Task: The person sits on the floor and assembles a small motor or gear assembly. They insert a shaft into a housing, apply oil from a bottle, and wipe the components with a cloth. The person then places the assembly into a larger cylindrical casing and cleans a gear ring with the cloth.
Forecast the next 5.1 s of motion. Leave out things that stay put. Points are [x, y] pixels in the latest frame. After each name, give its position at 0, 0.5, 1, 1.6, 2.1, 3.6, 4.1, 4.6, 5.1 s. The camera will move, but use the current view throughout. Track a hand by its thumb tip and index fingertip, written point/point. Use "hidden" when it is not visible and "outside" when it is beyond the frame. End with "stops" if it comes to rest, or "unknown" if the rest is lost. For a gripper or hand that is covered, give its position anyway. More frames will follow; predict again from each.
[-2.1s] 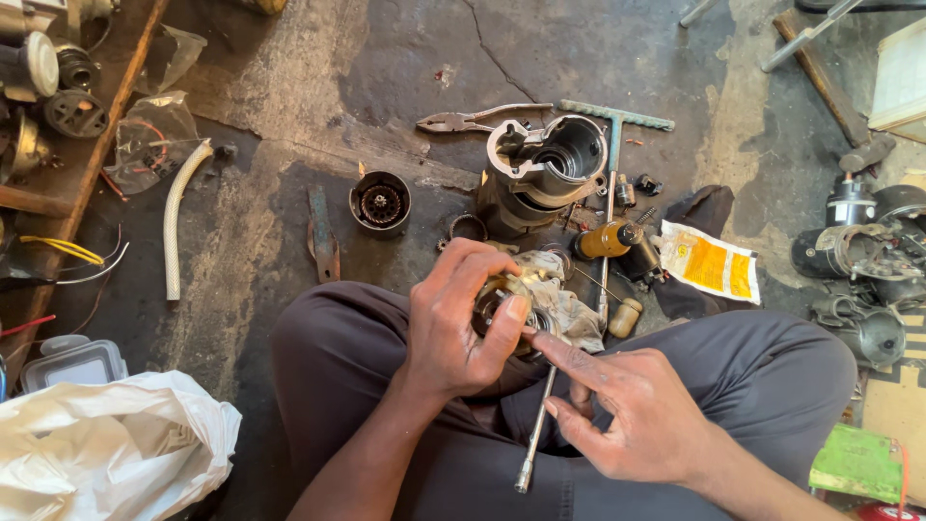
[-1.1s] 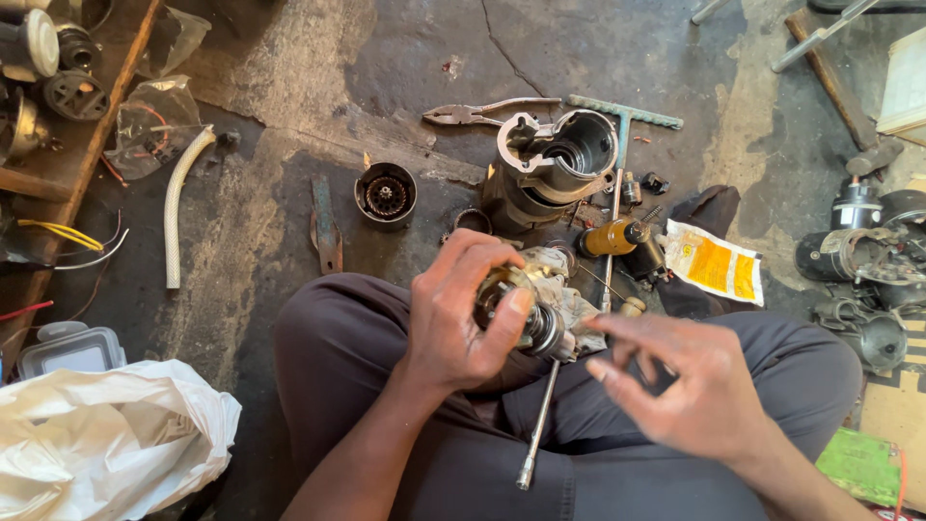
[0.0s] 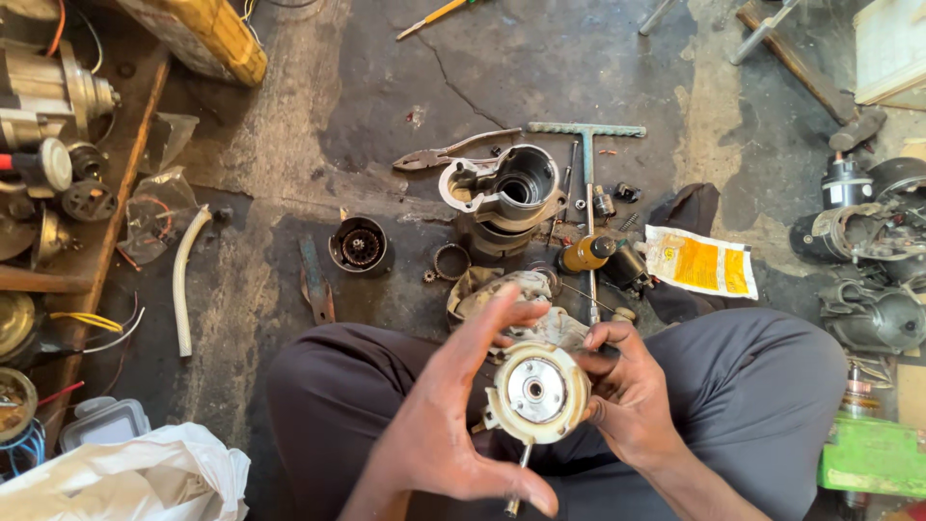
metal drive shaft assembly with cream gear ring: [537, 392] [505, 390] [435, 349] [440, 351] [445, 351] [495, 343] [475, 321] stops
small amber oil bottle: [584, 255] [584, 255] [584, 255] [584, 255] [584, 255] [590, 252] [610, 240] [556, 357] [516, 343]
dirty grey-white rag: [506, 304] [506, 304] [522, 322] [544, 348] [542, 348] [547, 310] stops
left hand: [542, 520]/[503, 286] [589, 433]/[570, 373] [476, 375]/[488, 321] [482, 379]/[493, 302] [496, 385]/[496, 304] [538, 382]/[535, 340] [479, 339]/[502, 315] [460, 329]/[495, 319] [466, 328]/[502, 311]
right hand: [590, 406]/[593, 346] [578, 403]/[566, 314] [534, 323]/[533, 323] [548, 362]/[535, 314] [555, 370]/[568, 348] [591, 285]/[592, 236] [598, 269]/[606, 226] [596, 385]/[577, 328] [569, 335]/[541, 307]

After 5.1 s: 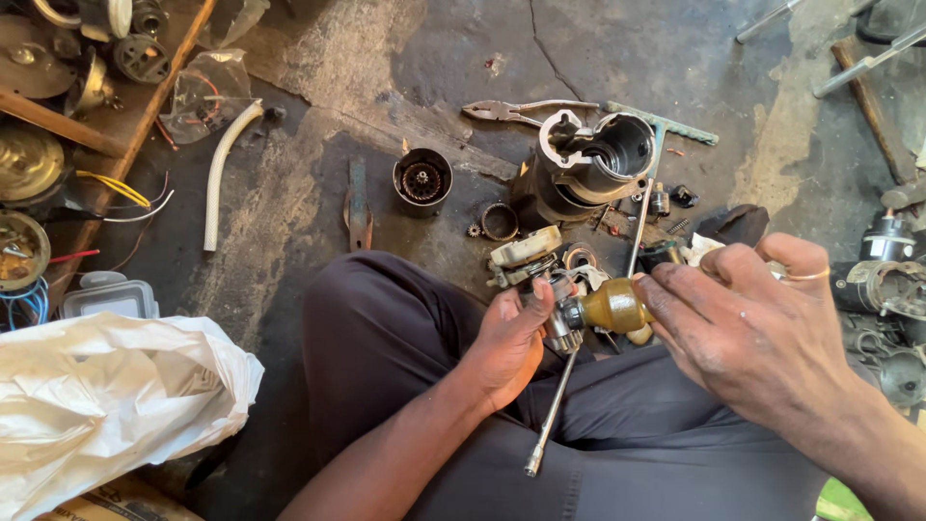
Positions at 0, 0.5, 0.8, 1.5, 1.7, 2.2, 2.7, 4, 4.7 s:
metal drive shaft assembly with cream gear ring: [538, 282] [542, 282] [546, 282] [546, 282] [534, 273] [533, 270] [537, 279] [555, 298] [566, 299]
small amber oil bottle: [615, 307] [618, 312] [629, 307] [663, 254] [643, 235] stops
left hand: [539, 284]/[568, 278] [540, 282]/[574, 284] [540, 282]/[576, 290] [532, 286]/[575, 286] [516, 280]/[562, 277] [513, 278]/[561, 273] [527, 297]/[566, 272] [573, 349]/[568, 261] [572, 341]/[580, 262]
right hand: [662, 312]/[644, 278] [659, 318]/[648, 285] [664, 329]/[652, 280] [643, 279]/[657, 230] [621, 253]/[645, 226] [646, 264]/[663, 220] [590, 323]/[578, 301] [601, 349]/[616, 312] [580, 356]/[610, 314]

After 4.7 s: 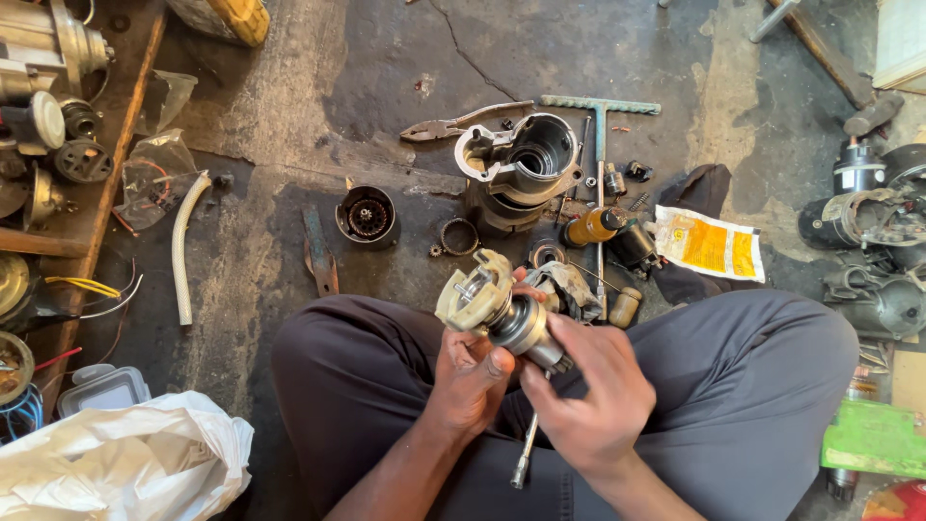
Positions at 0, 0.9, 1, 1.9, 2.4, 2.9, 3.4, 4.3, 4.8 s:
metal drive shaft assembly with cream gear ring: [502, 313] [501, 314] [499, 314] [504, 317] [496, 322] [452, 308] [452, 304] [430, 305] [413, 310]
dirty grey-white rag: [564, 288] [564, 288] [564, 288] [564, 288] [564, 288] [534, 306] [528, 311] [559, 310] [559, 310]
cast metal motor housing: [517, 162] [517, 162] [517, 162] [517, 162] [517, 162] [517, 162] [517, 162] [517, 162] [539, 175]
left hand: [501, 358]/[515, 271] [496, 359]/[514, 276] [495, 360]/[513, 276] [507, 364]/[512, 272] [501, 370]/[509, 280] [448, 361]/[463, 272] [451, 354]/[454, 257] [441, 351]/[416, 254] [428, 340]/[429, 273]
right hand: [527, 366]/[551, 318] [560, 340]/[531, 348] [567, 338]/[538, 356] [560, 344]/[536, 343] [533, 374]/[526, 344] [563, 316]/[543, 270] [537, 305]/[544, 307] [545, 289]/[524, 259] [474, 230]/[485, 193]

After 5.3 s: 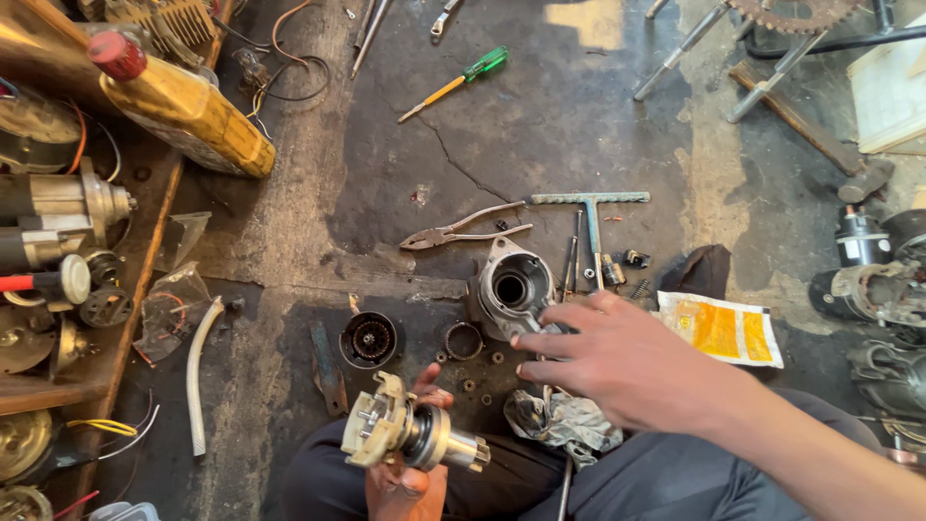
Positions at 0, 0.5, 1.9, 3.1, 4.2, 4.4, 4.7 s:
metal drive shaft assembly with cream gear ring: [411, 433] [431, 423] [658, 487] [641, 301] [526, 288] [527, 283] [531, 282]
cast metal motor housing: [515, 292] [521, 289] [531, 297] [531, 297] [500, 281] [548, 283] [559, 280]
left hand: [413, 479]/[433, 397] [445, 460]/[423, 372] outside/[619, 455] [538, 388]/[503, 352] [526, 345]/[490, 238] [538, 349]/[496, 239] [553, 339]/[500, 238]
right hand: [573, 383]/[527, 354] [572, 328]/[561, 263] outside/[623, 452] [641, 357]/[664, 237] [516, 331]/[528, 246] [560, 298]/[566, 229] [602, 265]/[587, 218]

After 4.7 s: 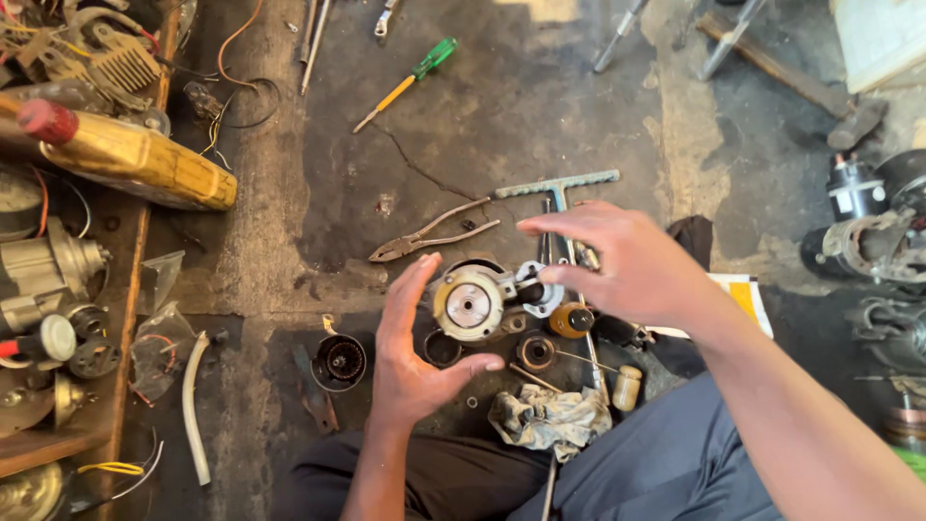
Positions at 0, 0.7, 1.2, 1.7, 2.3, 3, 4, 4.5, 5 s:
metal drive shaft assembly with cream gear ring: [469, 304] [446, 292] [435, 292] [442, 293] stops
cast metal motor housing: [499, 298] [484, 290] [483, 288] [488, 288] [489, 290] [488, 291] [471, 293] [479, 291] [482, 289]
left hand: [500, 362]/[429, 262] [474, 322]/[406, 267] [465, 328]/[384, 275] [473, 325]/[400, 269] [478, 328]/[420, 274] [468, 340]/[420, 256] [475, 325]/[424, 262] [498, 316]/[434, 249] [496, 322]/[434, 250]
right hand: [542, 278]/[525, 225] [522, 325]/[481, 235] [524, 317]/[478, 212] [527, 319]/[479, 213] [522, 320]/[474, 212] [525, 321]/[476, 214] [488, 328]/[433, 229] [457, 344]/[411, 256] [467, 337]/[417, 234]

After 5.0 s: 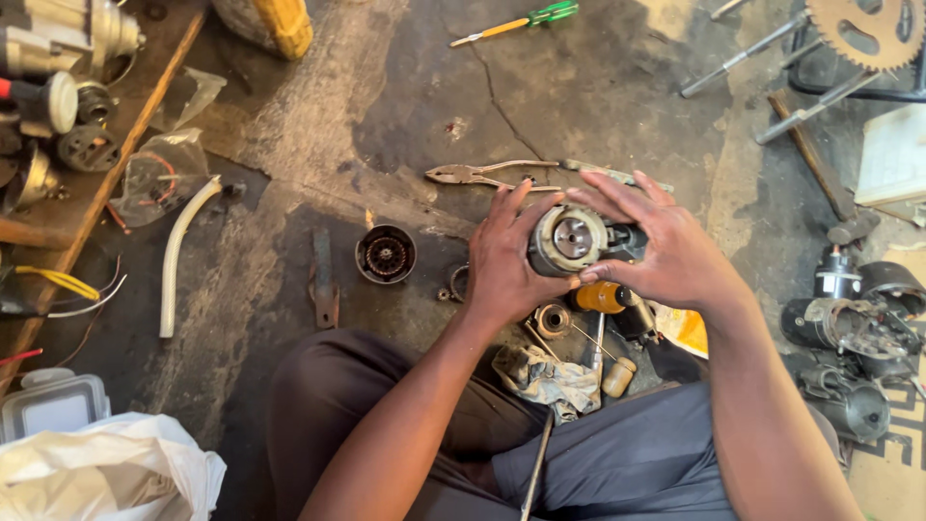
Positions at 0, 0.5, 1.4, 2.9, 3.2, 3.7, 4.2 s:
metal drive shaft assembly with cream gear ring: [570, 239] [570, 238] [601, 240] stops
yellow and white sachet: hidden hidden [729, 334] [684, 226] stops
black cloth with red lettering: [677, 362] [677, 362] [677, 362] [723, 322] [723, 318] [843, 314] [826, 337]
left hand: [582, 282]/[557, 195] [582, 281]/[556, 196] [557, 298]/[536, 187] [469, 262]/[430, 226] [468, 262]/[429, 224] [484, 262]/[448, 226] [484, 264]/[452, 227]
right hand: [583, 280]/[583, 167] [595, 271]/[580, 182] [785, 353]/[774, 332] [711, 341]/[732, 318] [708, 319]/[721, 306] [842, 266]/[832, 303] [785, 299]/[803, 298]

